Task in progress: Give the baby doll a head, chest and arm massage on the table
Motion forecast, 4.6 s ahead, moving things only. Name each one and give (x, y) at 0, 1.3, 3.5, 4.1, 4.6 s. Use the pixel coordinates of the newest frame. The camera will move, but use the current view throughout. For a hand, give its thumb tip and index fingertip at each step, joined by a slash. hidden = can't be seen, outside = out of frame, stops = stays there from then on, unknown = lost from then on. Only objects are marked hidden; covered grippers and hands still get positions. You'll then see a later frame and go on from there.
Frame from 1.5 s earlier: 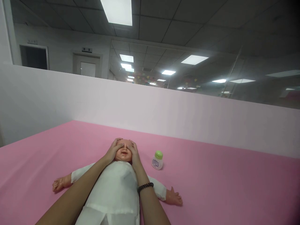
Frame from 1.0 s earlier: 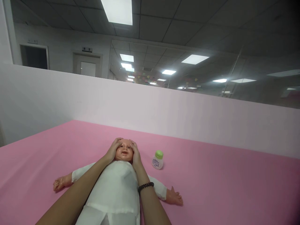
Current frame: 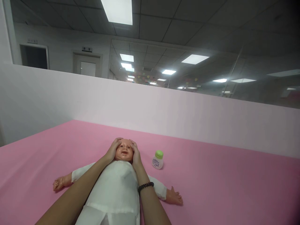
left hand: (121, 141)/(122, 139) (123, 157)/(122, 136) (122, 160)/(123, 138) stops
right hand: (131, 144)/(130, 140) (125, 157)/(130, 140) unknown

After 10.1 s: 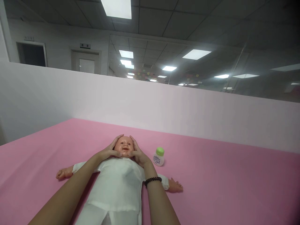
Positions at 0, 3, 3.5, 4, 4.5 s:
left hand: (122, 154)/(123, 135) (93, 149)/(93, 157) (77, 160)/(76, 168) (76, 160)/(66, 173) (77, 160)/(76, 165)
right hand: (129, 155)/(131, 137) (154, 169)/(154, 169) (171, 177)/(168, 177) (171, 176)/(169, 179) (171, 173)/(170, 175)

